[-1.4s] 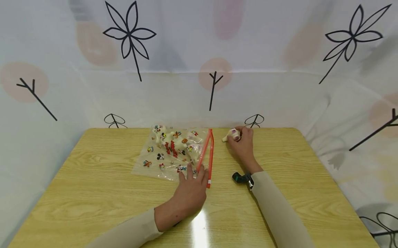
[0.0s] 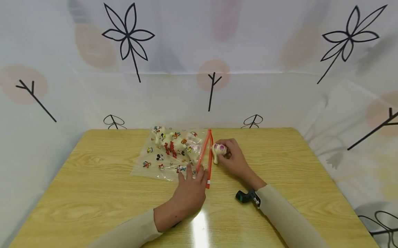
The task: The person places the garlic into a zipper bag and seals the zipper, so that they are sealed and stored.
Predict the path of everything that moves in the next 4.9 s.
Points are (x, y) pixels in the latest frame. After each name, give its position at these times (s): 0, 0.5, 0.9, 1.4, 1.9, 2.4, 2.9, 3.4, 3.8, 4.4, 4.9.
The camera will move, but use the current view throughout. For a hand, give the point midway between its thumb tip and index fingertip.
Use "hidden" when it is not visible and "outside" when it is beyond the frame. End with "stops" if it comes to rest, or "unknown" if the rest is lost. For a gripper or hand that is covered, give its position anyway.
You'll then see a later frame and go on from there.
white and purple garlic bulb: (219, 149) (214, 156) (211, 158) (207, 156) (206, 155) (205, 151) (203, 146) (202, 144) (200, 141) stops
right hand: (223, 149) (218, 156) (215, 158) (210, 156) (211, 154) (211, 150) (209, 146) (209, 143) (210, 143) (212, 143) (213, 145)

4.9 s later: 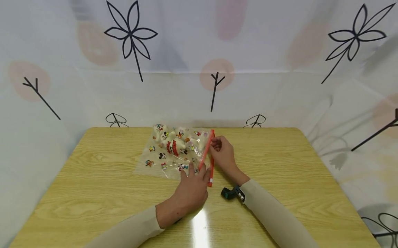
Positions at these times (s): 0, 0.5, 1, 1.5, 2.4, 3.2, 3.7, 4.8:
left hand: (214, 180) (214, 180) (213, 180) (213, 180) (213, 180) (213, 180) (215, 178) (207, 189)
right hand: (216, 144) (217, 146) (218, 148) (220, 150) (220, 164) (219, 174) (220, 174) (223, 175)

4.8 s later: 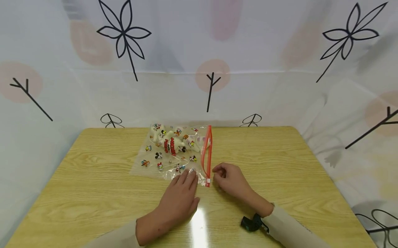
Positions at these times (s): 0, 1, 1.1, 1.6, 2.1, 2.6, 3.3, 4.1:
left hand: (203, 188) (203, 189) (202, 188) (203, 188) (203, 188) (203, 187) (207, 185) (215, 191)
right hand: (220, 175) (211, 180) (209, 180) (208, 179) stops

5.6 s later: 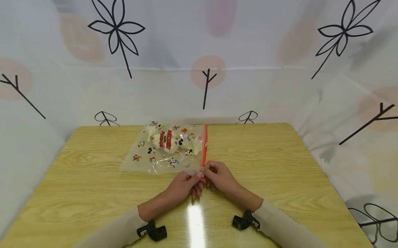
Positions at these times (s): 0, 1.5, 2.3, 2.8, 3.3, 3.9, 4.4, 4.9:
right hand: (208, 173) (210, 165) (210, 148) (209, 141) (210, 133) (212, 126) (212, 132) (212, 141)

